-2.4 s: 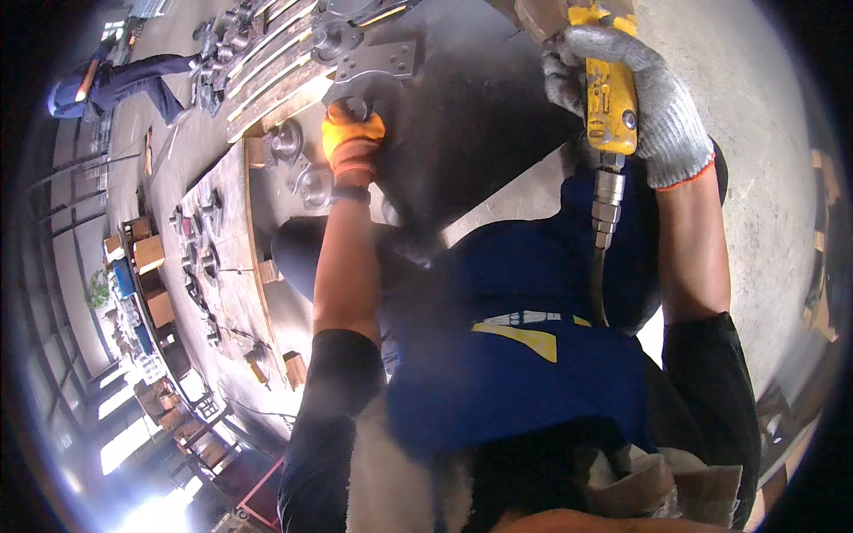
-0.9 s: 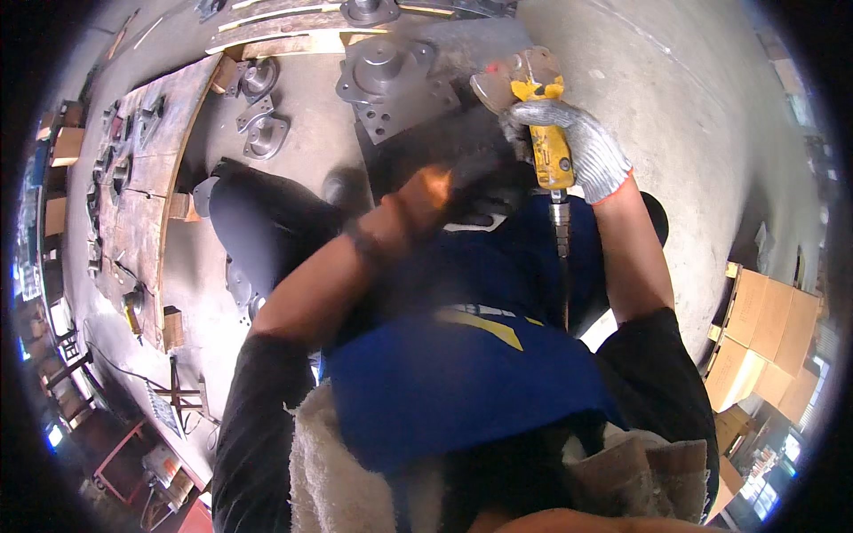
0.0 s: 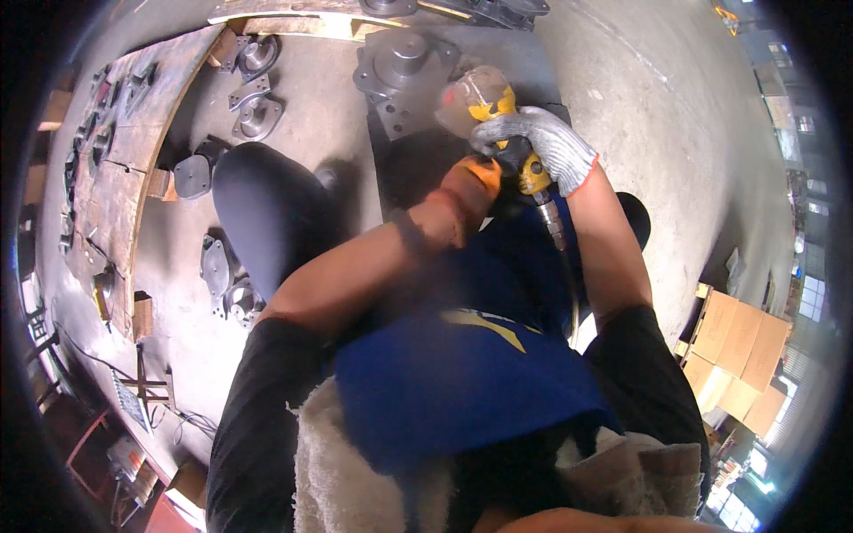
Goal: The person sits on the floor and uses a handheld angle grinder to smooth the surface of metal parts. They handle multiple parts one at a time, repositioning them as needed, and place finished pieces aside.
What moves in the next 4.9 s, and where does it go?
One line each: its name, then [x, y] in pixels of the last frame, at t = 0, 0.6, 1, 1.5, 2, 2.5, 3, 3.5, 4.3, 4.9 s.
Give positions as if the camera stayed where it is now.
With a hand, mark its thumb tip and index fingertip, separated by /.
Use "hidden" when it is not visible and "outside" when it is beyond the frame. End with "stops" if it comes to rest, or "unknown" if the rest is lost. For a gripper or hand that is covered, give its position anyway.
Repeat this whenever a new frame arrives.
yellow pneumatic angle grinder: [509, 136] [463, 139] [461, 138] [467, 146] [512, 129] [517, 131] [524, 149] [496, 150] [530, 138] [481, 127]
left hand: [506, 190]/[507, 167] [465, 179]/[472, 177] [467, 181]/[474, 178] [467, 184]/[470, 182] [507, 174]/[508, 162] [504, 172]/[506, 170] [501, 193]/[503, 183] [496, 195]/[500, 186] [522, 209]/[519, 190] [492, 186]/[489, 176]
right hand: [484, 132]/[482, 131] [435, 151]/[431, 141] [428, 137]/[431, 132] [443, 155]/[442, 148] [490, 119]/[485, 122] [506, 121]/[496, 121] [497, 142]/[498, 144] [466, 153]/[470, 157] [497, 145]/[499, 143] [443, 137]/[444, 133]

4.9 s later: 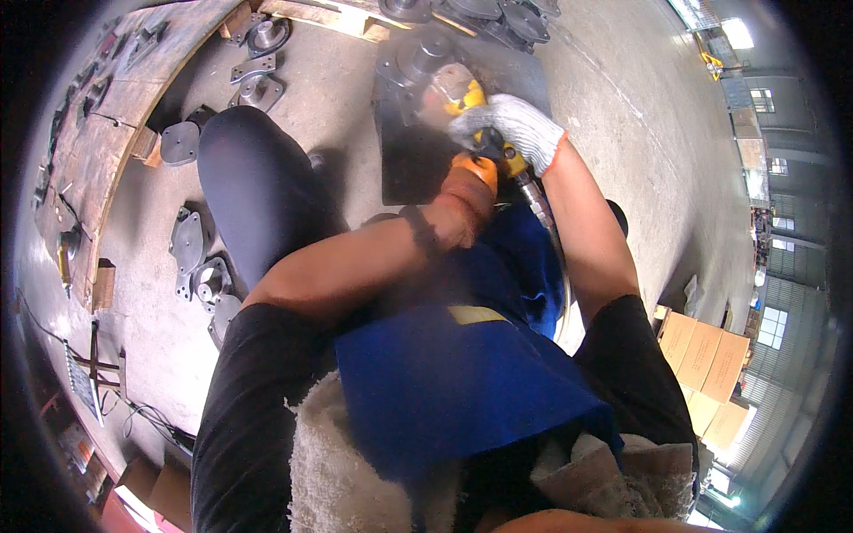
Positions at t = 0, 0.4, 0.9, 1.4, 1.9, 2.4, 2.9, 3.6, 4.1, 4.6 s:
yellow pneumatic angle grinder: [488, 127] [518, 133] [516, 136] [534, 150] [615, 160] [622, 156] [613, 137] [556, 128] stops
gray metal part with oval flange and bracket: [421, 67] [421, 67] [421, 67] [421, 67] [421, 67] [434, 63] [364, 12] [224, 169] [258, 233] [261, 260]
left hand: [487, 182]/[484, 174] [499, 189]/[501, 176] [505, 183]/[502, 173] [507, 180]/[510, 170] [472, 188]/[461, 154] [417, 115]/[425, 85] [349, 5]/[359, 0] [212, 161]/[219, 157] [256, 259]/[263, 244] [273, 286]/[277, 270]
right hand: [458, 127]/[456, 125] [493, 125]/[486, 128] [494, 122]/[487, 125] [528, 129]/[518, 130] [615, 140]/[595, 133] [633, 135]/[612, 123] [627, 116]/[611, 112] [544, 104]/[535, 111] [545, 114]/[542, 116] [553, 114]/[542, 115]

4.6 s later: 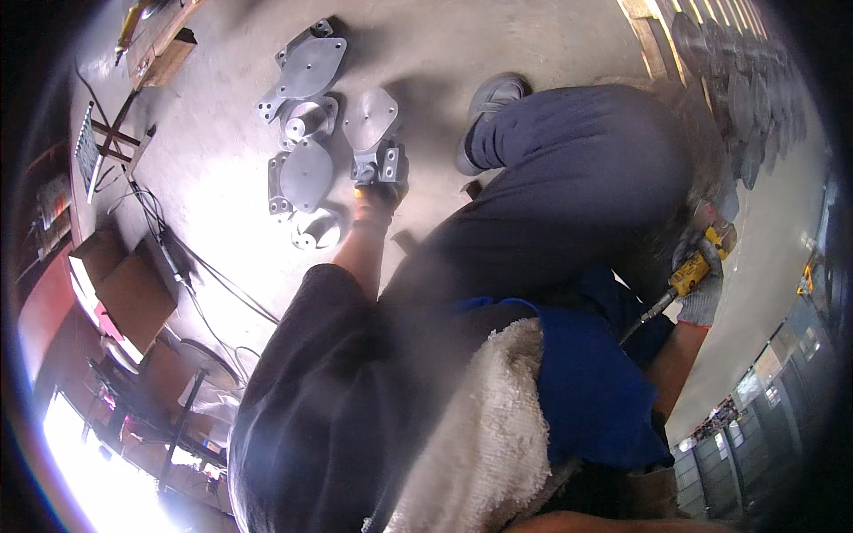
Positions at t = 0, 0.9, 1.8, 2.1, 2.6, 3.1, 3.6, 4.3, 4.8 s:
yellow pneumatic angle grinder: [701, 260] [684, 252] [711, 296] [711, 321] [699, 320] [700, 321] [694, 313] [702, 319] [694, 314]
gray metal part with oval flange and bracket: [373, 131] [374, 98] [692, 111] [682, 174] [649, 104] [673, 113] [682, 121] [676, 148] [654, 111]
left hand: [366, 160]/[379, 147] [368, 118]/[373, 108] [700, 68]/[691, 67] [701, 140]/[693, 137] [645, 53]/[643, 46] [687, 147]/[701, 107] [687, 160]/[703, 124] [712, 173]/[717, 142] [608, 103]/[649, 88]
right hand: [706, 246]/[697, 233] [693, 228]/[685, 220] [725, 283]/[722, 273] [725, 310]/[720, 295] [712, 311]/[708, 299] [714, 314]/[709, 297] [707, 302]/[702, 287] [715, 309]/[711, 293] [708, 304]/[704, 289]

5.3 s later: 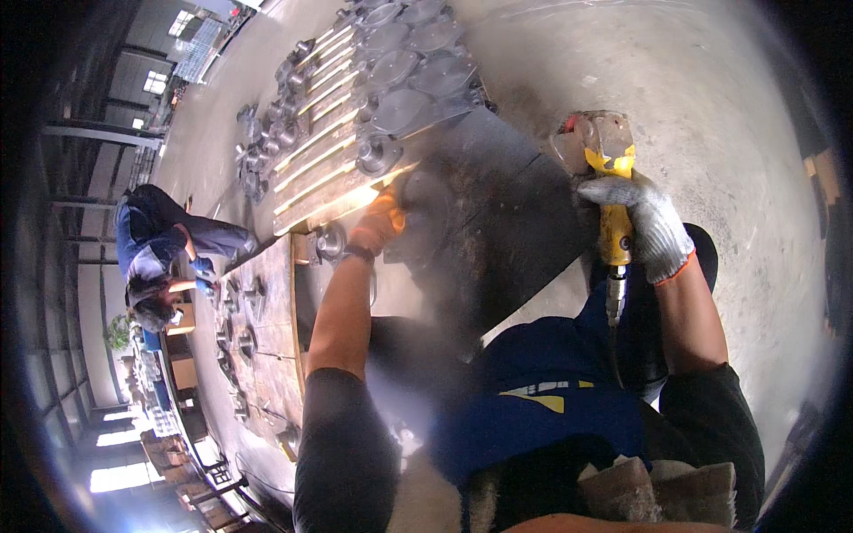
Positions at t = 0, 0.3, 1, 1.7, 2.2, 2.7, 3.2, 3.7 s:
yellow pneumatic angle grinder: [612, 203] [614, 201] [592, 214] [574, 220] [528, 248] [524, 246] [511, 254] [497, 224]
gray metal part with oval flange and bracket: [424, 213] [437, 213] [452, 215] stops
left hand: [411, 206]/[412, 178] [418, 205]/[409, 199] [472, 249]/[469, 239] [590, 262]/[580, 213] [548, 286]/[549, 262] [560, 276]/[552, 259] [539, 245]/[547, 231] [546, 242]/[538, 223]
right hand: [595, 188]/[596, 179] [597, 188]/[595, 181] [568, 197]/[561, 206] [569, 211]/[550, 209] [501, 269]/[503, 258] [493, 279]/[505, 263] [483, 291]/[504, 265] [456, 252]/[475, 240]

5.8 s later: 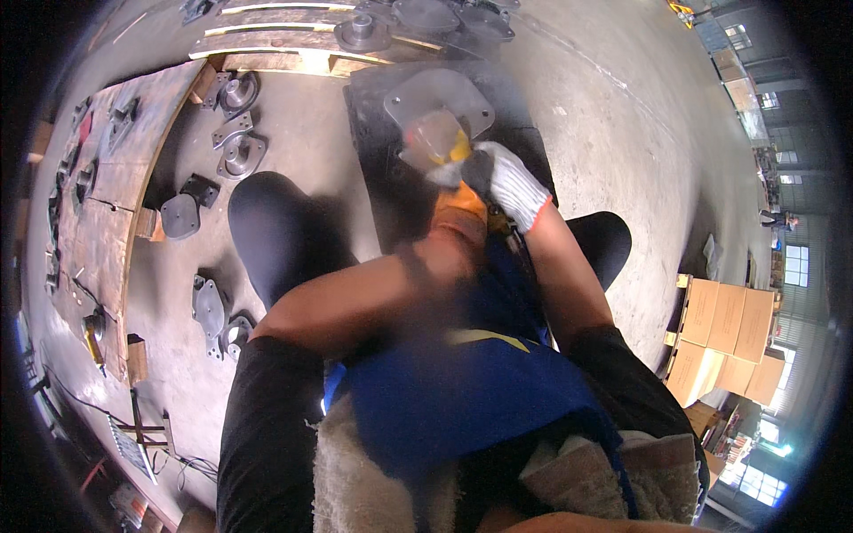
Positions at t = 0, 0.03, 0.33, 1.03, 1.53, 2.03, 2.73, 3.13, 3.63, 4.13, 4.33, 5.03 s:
yellow pneumatic angle grinder: [471, 175] [467, 169] [491, 191] [505, 149] [498, 190] [482, 190] [491, 185] [497, 177] [492, 141] [494, 151] [515, 177] [492, 168]
left hand: [474, 216]/[475, 204] [473, 214]/[473, 202] [483, 224]/[481, 213] [499, 205]/[505, 178] [479, 228]/[488, 215] [467, 208]/[484, 217] [492, 218]/[481, 208] [502, 218]/[490, 209] [504, 215]/[499, 193] [510, 206]/[503, 190] [513, 229]/[512, 209] [502, 206]/[483, 191]
right hand: [452, 188]/[469, 172] [450, 190]/[467, 169] [480, 197]/[490, 181] [507, 139]/[501, 139] [487, 181]/[482, 171] [474, 195]/[475, 184] [468, 172]/[483, 173] [471, 172]/[483, 168] [476, 141]/[478, 147] [477, 147]/[479, 149] [506, 163]/[498, 171] [478, 171]/[483, 167]

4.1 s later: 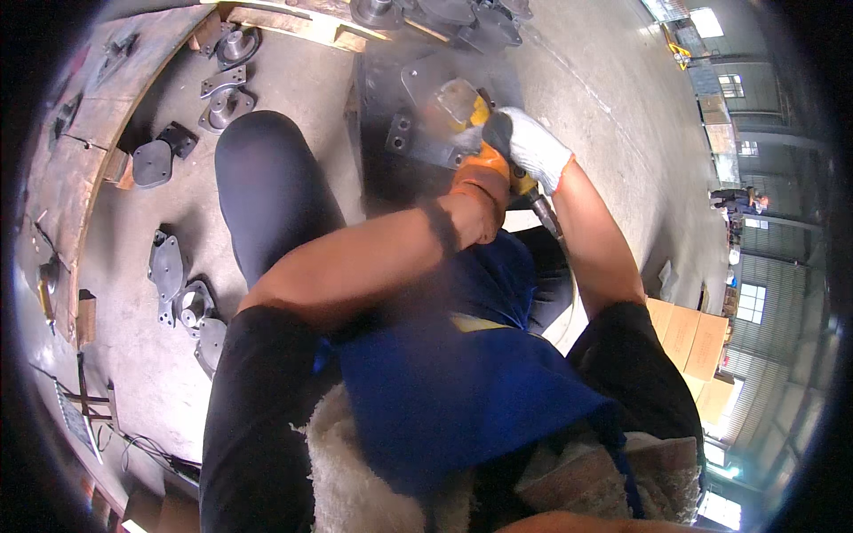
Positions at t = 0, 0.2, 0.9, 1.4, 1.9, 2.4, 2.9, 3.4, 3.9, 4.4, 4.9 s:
yellow pneumatic angle grinder: [494, 140] [510, 169] [487, 157] [486, 157] [480, 141] [483, 133] [513, 132] [517, 156] [513, 166] [473, 151] [485, 160]
left hand: [501, 194]/[495, 179] [499, 217]/[500, 199] [488, 196]/[471, 179] [473, 201]/[469, 186] [487, 190]/[481, 175] [475, 174]/[472, 164] [486, 182]/[492, 156] [495, 198]/[501, 166] [505, 201]/[505, 185] [462, 190]/[451, 168] [488, 204]/[474, 182]
right hand: [481, 133]/[480, 136] [505, 153]/[496, 159] [479, 155]/[481, 154] [476, 151]/[483, 151] [469, 137]/[475, 136] [470, 128]/[474, 123] [511, 105]/[504, 110] [511, 145]/[509, 139] [505, 153]/[507, 155] [468, 149]/[474, 145] [477, 153]/[482, 150]

